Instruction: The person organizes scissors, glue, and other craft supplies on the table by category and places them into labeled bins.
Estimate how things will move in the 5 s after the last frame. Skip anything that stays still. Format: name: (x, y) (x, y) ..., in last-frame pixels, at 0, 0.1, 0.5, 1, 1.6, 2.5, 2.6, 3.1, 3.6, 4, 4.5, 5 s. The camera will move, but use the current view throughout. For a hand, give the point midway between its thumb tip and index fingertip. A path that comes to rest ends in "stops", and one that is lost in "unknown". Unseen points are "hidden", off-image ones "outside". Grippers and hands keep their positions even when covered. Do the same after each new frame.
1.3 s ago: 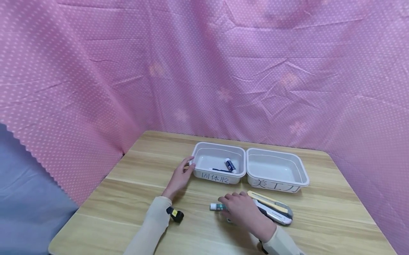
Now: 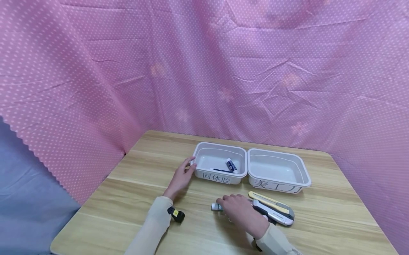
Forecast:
white and green glue stick: (222, 208) (221, 208) (222, 207) (223, 200) (225, 190) (230, 173) stops
right hand: (222, 206) (222, 206) (222, 206) (223, 203) (222, 189) (226, 175) (226, 174) (226, 171) (227, 173) stops

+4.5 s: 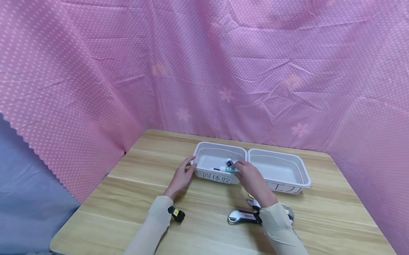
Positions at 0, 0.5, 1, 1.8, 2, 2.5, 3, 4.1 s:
right hand: (230, 171) (230, 172) (228, 175) (236, 188) (238, 194) (242, 206) (243, 215) (244, 216)

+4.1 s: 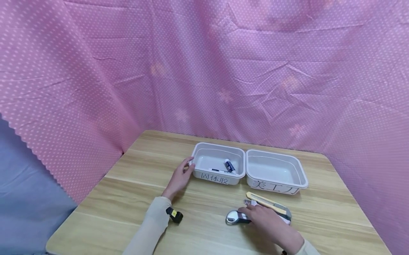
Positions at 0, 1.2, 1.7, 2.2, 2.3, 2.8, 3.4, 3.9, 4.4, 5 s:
pink and black utility knife with rounded silver head: (250, 217) (250, 218) (249, 213) (248, 205) (248, 203) (251, 191) (255, 179) (258, 173) (263, 169) (269, 167)
right hand: (241, 216) (240, 218) (241, 211) (237, 206) (237, 204) (240, 190) (246, 178) (250, 172) (254, 167) (261, 165)

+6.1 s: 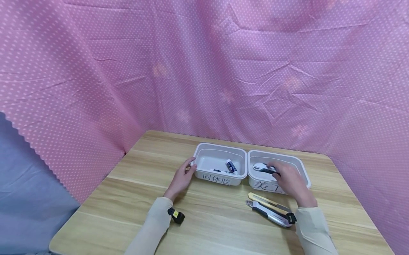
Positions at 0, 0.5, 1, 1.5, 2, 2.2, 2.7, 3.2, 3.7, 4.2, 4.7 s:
pink and black utility knife with rounded silver head: (274, 171) (274, 173) (274, 175) (270, 180) stops
right hand: (267, 170) (267, 171) (267, 171) (268, 171) (267, 172) (267, 172) (263, 172) (261, 179) (262, 189) (261, 204) (263, 216)

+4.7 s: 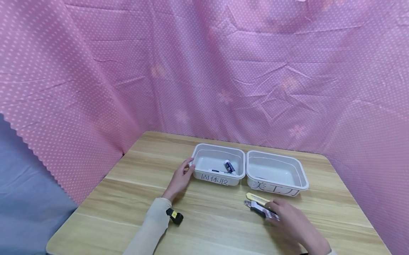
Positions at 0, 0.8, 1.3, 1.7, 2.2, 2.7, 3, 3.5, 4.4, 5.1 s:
pale pink and black utility knife with metal tip: (268, 213) (268, 214) (268, 214) (267, 214) (265, 210) (264, 202) (263, 195) (262, 186) (268, 176) (269, 176)
right hand: (262, 215) (265, 218) (265, 218) (264, 218) (261, 214) (260, 205) (259, 199) (258, 189) (266, 179) (268, 178)

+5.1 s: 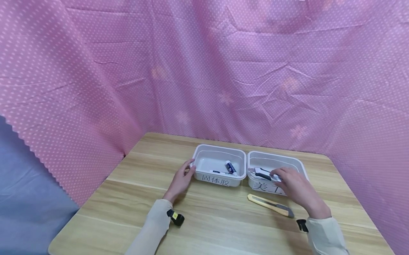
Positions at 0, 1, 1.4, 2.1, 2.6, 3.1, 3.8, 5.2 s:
right hand: (269, 179) (272, 175) (272, 175) (274, 175) (274, 172) (273, 172) (268, 170) (263, 194)

